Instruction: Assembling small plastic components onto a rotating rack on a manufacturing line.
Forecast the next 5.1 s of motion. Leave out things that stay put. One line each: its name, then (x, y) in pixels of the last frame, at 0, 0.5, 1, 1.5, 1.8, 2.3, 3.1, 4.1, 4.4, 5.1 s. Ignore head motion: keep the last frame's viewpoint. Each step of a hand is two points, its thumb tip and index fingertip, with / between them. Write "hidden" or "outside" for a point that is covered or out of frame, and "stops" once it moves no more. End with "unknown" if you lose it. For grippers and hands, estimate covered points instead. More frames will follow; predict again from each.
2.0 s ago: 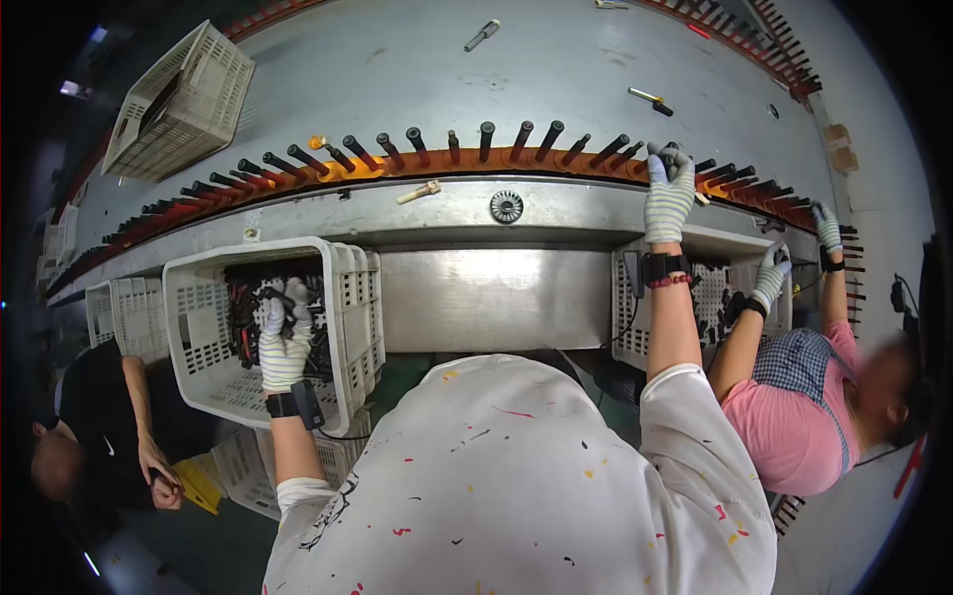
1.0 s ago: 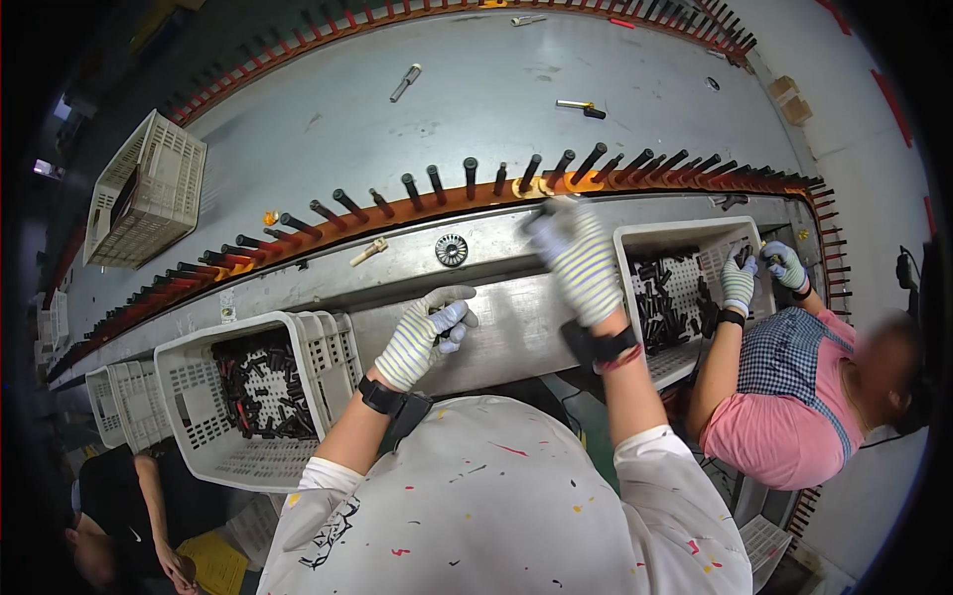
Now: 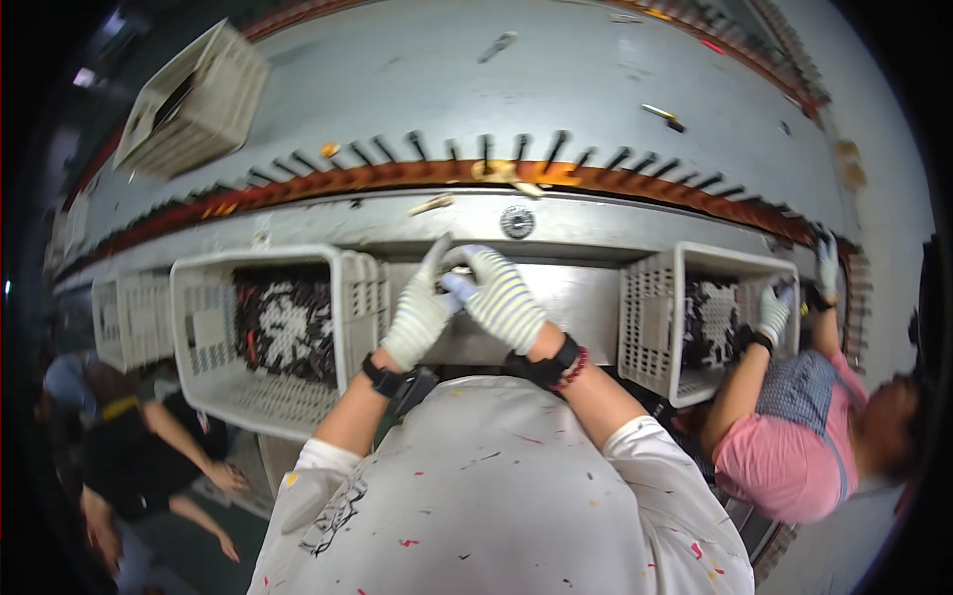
black plastic tube: hidden (747, 225) (756, 202) (706, 187) (706, 187) hidden hidden hidden hidden hidden
second bunch of black plastic tubes: hidden hidden hidden hidden (283, 304) (519, 250) (552, 209) (518, 279) (504, 293) (620, 230)
black plastic tube: hidden hidden hidden hidden hidden (540, 245) (677, 172) hidden hidden hidden
black plastic tube: hidden hidden hidden hidden hidden hidden hidden (756, 236) (755, 208) hidden
left hand: (463, 291)/(449, 236) (313, 320)/(319, 317) (337, 321)/(351, 327) (335, 313)/(347, 321) (277, 283)/(284, 286) (521, 242)/(530, 240) (580, 221)/(573, 215) (535, 281)/(538, 277) (514, 292)/(519, 287) (621, 207)/(629, 218)
right hand: (452, 275)/(452, 262) (737, 209)/(740, 213) (750, 191)/(755, 193) (692, 198)/(705, 193) (554, 240)/(548, 227) (526, 251)/(528, 235) (664, 165)/(669, 162) (749, 226)/(759, 227) (745, 198)/(754, 198) (630, 238)/(624, 212)

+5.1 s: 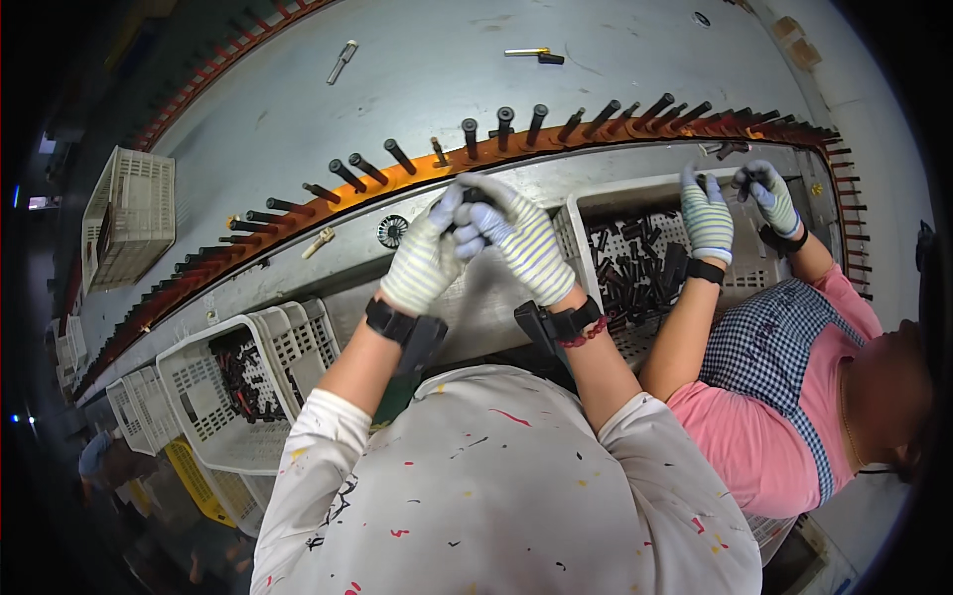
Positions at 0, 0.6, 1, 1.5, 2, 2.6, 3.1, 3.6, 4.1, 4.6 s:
second bunch of black plastic tubes: (460, 213) (545, 106) (501, 115) hidden hidden hidden hidden hidden hidden hidden
black plastic tube: (474, 198) (694, 135) (653, 106) hidden hidden hidden hidden hidden hidden hidden
third bunch of black plastic tubes: hidden hidden hidden hidden hidden (245, 368) (353, 235) (421, 150) (381, 165) (366, 292)
black plastic tube: hidden hidden hidden hidden hidden hidden hidden (635, 143) (594, 155) (588, 94)
left hand: (448, 189)/(471, 193) (563, 107)/(563, 93) (516, 122)/(515, 104) (432, 251)/(430, 227) (316, 373)/(307, 371) (226, 352)/(238, 350) (358, 240)/(391, 217) (449, 140)/(443, 122) (395, 165)/(394, 161) (354, 273)/(371, 267)
right hand: (470, 219)/(461, 190) (680, 126)/(687, 119) (645, 104)/(647, 101) (574, 164)/(575, 143) (428, 253)/(417, 239) (342, 285)/(339, 273) (375, 256)/(379, 239) (624, 132)/(633, 126) (579, 145)/(585, 136) (579, 95)/(588, 90)

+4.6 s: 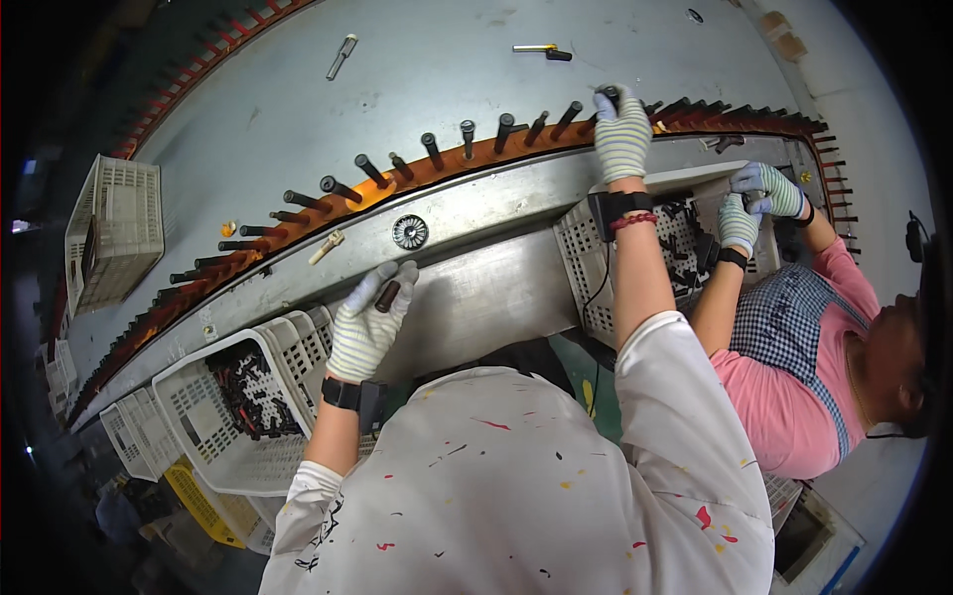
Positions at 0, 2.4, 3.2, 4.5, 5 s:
fourth bunch of black plastic tubes: hidden hidden (415, 325) (467, 266) (448, 290)
black plastic tube: hidden hidden hidden (613, 153) (638, 108)
left hand: (375, 274)/(392, 267) (284, 372)/(291, 369) (415, 282)/(440, 300) (470, 236)/(494, 235) (448, 258)/(470, 276)
right hand: (601, 96)/(609, 91) (506, 211)/(508, 187) (438, 287)/(424, 269) (602, 165)/(605, 157) (631, 114)/(640, 107)

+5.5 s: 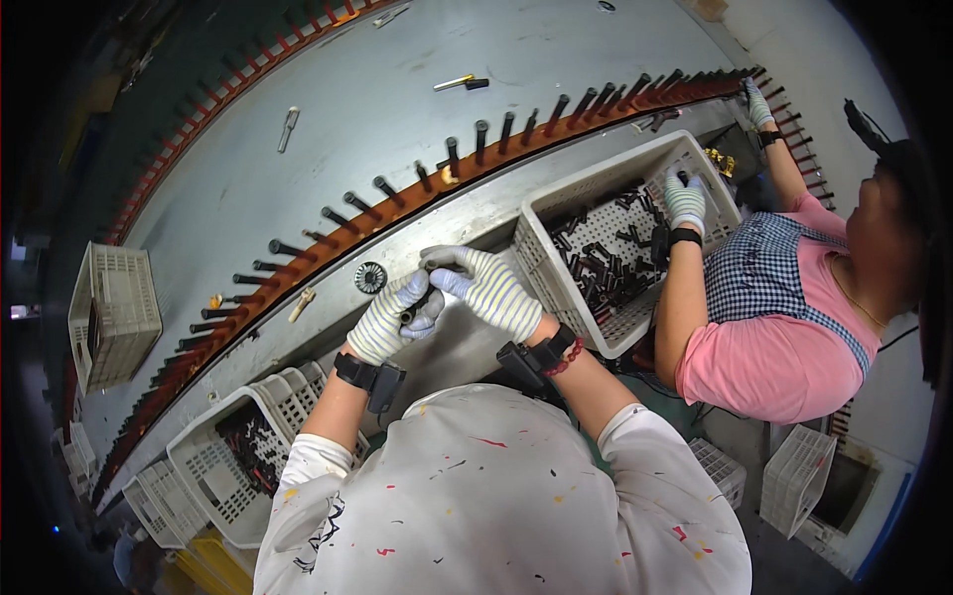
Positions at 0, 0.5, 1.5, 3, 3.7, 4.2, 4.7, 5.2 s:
fourth bunch of black plastic tubes: (417, 303) (415, 336) hidden hidden hidden hidden hidden hidden
black plastic tube: (436, 268) (655, 106) hidden hidden hidden hidden hidden hidden
fifth bunch of black plastic tubes: hidden hidden hidden (371, 290) (421, 299) (421, 275) (425, 311) (428, 312)
black plastic tube: hidden hidden hidden (381, 272) (572, 95) hidden hidden hidden
black plastic tube: hidden hidden hidden hidden hidden (423, 246) (637, 104) (618, 90)
left hand: (417, 271)/(438, 288) (417, 322)/(431, 321) (283, 377)/(288, 378) (362, 254)/(377, 260) (422, 270)/(428, 275) (434, 256)/(434, 252) (436, 289)/(445, 288) (433, 291)/(445, 286)
right hand: (435, 275)/(430, 264) (643, 97)/(645, 96) (480, 221)/(481, 206) (384, 300)/(381, 265) (558, 100)/(567, 93) (426, 247)/(423, 232) (624, 95)/(632, 96) (597, 86)/(612, 91)

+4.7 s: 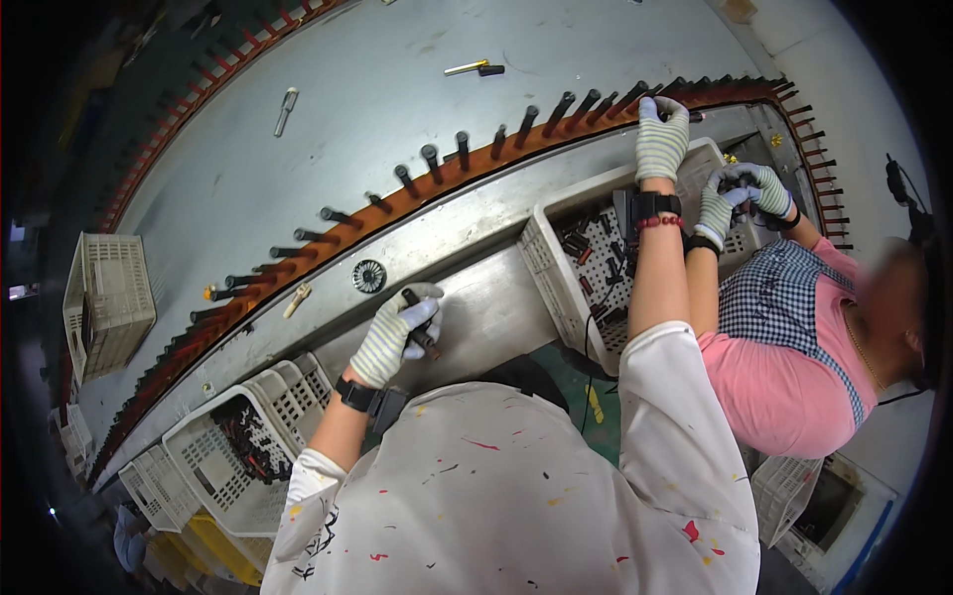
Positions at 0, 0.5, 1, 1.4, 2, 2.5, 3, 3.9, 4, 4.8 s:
fifth bunch of black plastic tubes: (418, 323) (421, 325) (421, 303) (432, 306) (404, 316) (415, 269) (440, 282) hidden hidden hidden
black plastic tube: (661, 110) (640, 89) hidden hidden hidden hidden hidden hidden hidden hidden
black plastic tube: hidden hidden hidden (516, 187) (556, 108) hidden hidden hidden hidden hidden
left hand: (431, 302)/(440, 298) (428, 305)/(439, 295) (420, 283)/(430, 278) (433, 266)/(450, 278) (396, 290)/(411, 289) (399, 237)/(413, 235) (439, 252)/(454, 249) (416, 312)/(417, 302) (418, 317)/(418, 300) (257, 413)/(248, 428)
right hand: (648, 100)/(656, 100) (618, 83)/(633, 89) (479, 205)/(477, 185) (523, 167)/(521, 169) (554, 108)/(560, 100) (438, 281)/(424, 243) (615, 128)/(611, 114) (410, 280)/(397, 260) (393, 304)/(379, 284) (379, 369)/(382, 358)

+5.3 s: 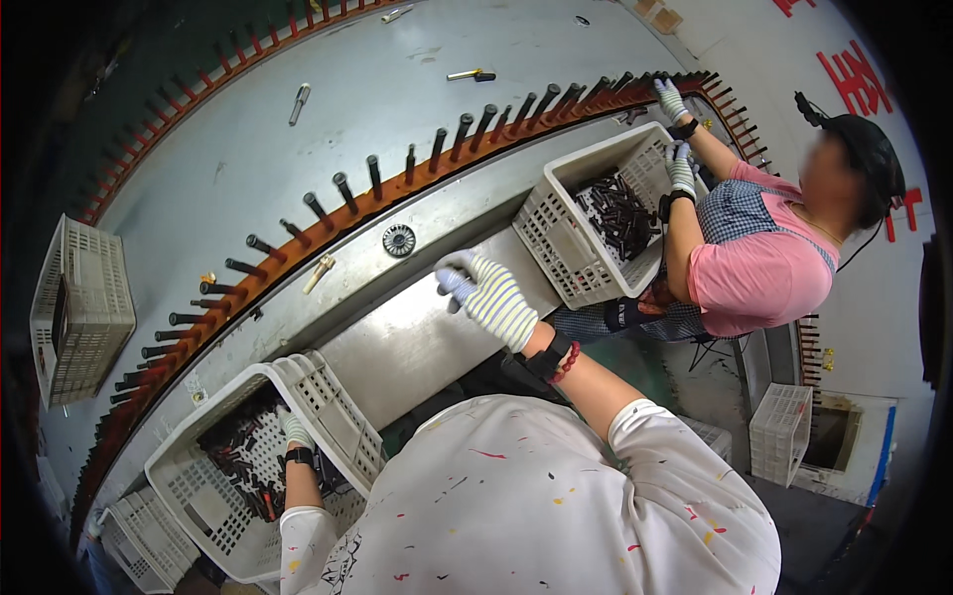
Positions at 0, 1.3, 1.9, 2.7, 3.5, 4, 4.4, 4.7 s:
sixth bunch of black plastic tubes: hidden (270, 438) (382, 301) (436, 300) (451, 300) (425, 327) (429, 332) (436, 312)
black plastic tube: hidden hidden (393, 274) (595, 87) hidden hidden hidden hidden
black plastic tube: hidden hidden hidden hidden hidden (594, 129) (632, 94) (586, 90)
left hand: (279, 398)/(298, 390) (239, 427)/(250, 412) (367, 260)/(402, 266) (425, 268)/(448, 271) (462, 271)/(470, 281) (419, 300)/(439, 290) (428, 312)/(432, 299) (438, 293)/(437, 283)
right hand: (441, 272)/(438, 270) (532, 96)/(539, 87) (407, 274)/(392, 257) (581, 82)/(591, 85) (443, 265)/(438, 257) (578, 126)/(587, 119) (621, 87)/(627, 87) (578, 90)/(583, 84)

